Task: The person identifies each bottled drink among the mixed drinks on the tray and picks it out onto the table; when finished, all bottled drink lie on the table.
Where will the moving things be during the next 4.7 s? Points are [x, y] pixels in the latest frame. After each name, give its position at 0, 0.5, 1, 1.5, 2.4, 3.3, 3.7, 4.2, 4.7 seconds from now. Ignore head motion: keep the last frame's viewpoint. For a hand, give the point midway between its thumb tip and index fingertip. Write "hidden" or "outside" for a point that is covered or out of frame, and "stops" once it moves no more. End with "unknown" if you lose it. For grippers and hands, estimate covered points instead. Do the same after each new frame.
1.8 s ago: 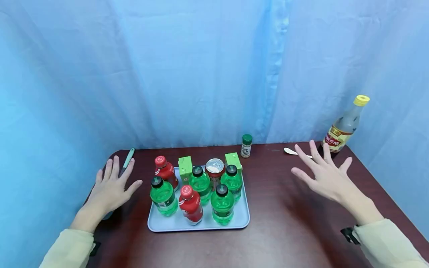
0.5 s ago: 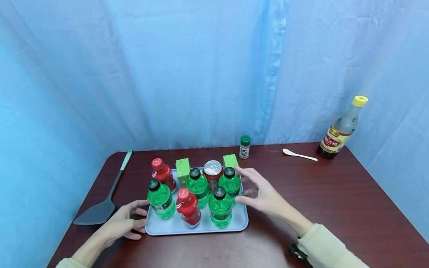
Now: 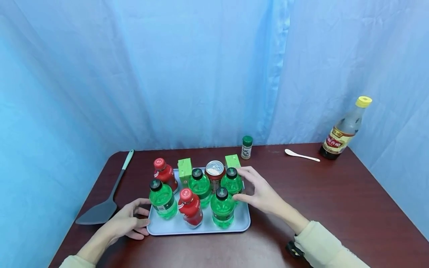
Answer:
green soda bottle with black cap: [232, 186] [232, 186] [232, 186] [232, 185] [233, 186] [251, 177] [267, 170] [276, 166] [278, 163]
right hand: [235, 183] [236, 183] [235, 183] [235, 184] [236, 184] [256, 173] [272, 166] [281, 161] [284, 158]

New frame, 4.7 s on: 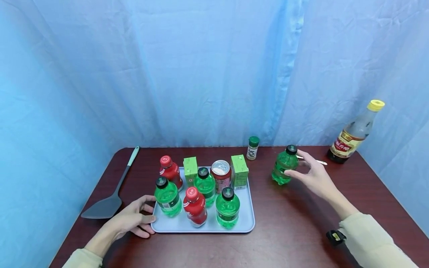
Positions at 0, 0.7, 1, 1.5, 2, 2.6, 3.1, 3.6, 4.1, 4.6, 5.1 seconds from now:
right hand: [291, 160] [292, 160] [292, 160] [292, 160] [293, 159] [291, 163] [263, 199] [248, 208] [236, 200] [226, 202] [226, 205]

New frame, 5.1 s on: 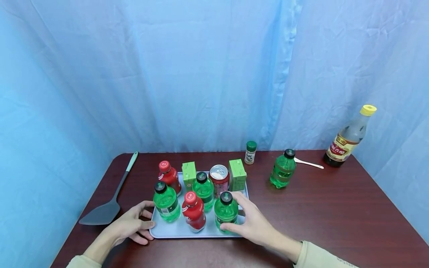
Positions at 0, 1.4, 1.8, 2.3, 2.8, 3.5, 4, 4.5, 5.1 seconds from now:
green soda bottle with black cap: [227, 212] [233, 211] [254, 200] [283, 185] [309, 172] [312, 167] stops
right hand: [224, 209] [235, 207] [257, 198] [289, 181] [314, 169] [318, 161] [320, 160] [318, 161] [318, 163]

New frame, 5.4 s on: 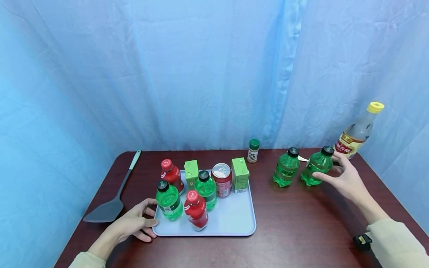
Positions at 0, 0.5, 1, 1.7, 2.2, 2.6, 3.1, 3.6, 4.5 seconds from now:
right hand: [323, 162] [323, 162] [322, 162] [328, 159] [289, 177] [255, 194] [224, 205] [204, 208] [198, 211]

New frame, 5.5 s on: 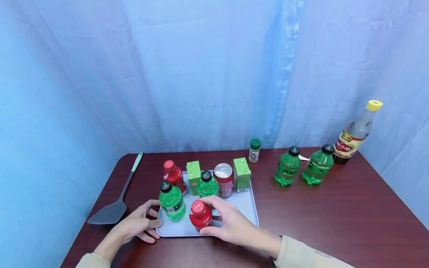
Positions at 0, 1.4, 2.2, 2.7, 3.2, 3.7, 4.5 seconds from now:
red cola bottle with red cap: [201, 216] [207, 210] [228, 202] [245, 198] [271, 195] [296, 192] [334, 185]
right hand: [202, 215] [208, 207] [229, 199] [247, 195] [275, 189] [302, 186] [338, 178]

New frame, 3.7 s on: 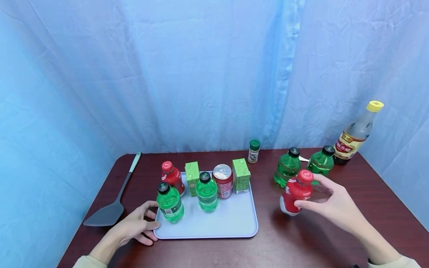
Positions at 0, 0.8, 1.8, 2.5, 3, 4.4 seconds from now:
red cola bottle with red cap: [296, 194] [334, 186] [349, 173] [347, 172] stops
right hand: [302, 187] [338, 180] [352, 166] [352, 165] [351, 163] [346, 156]

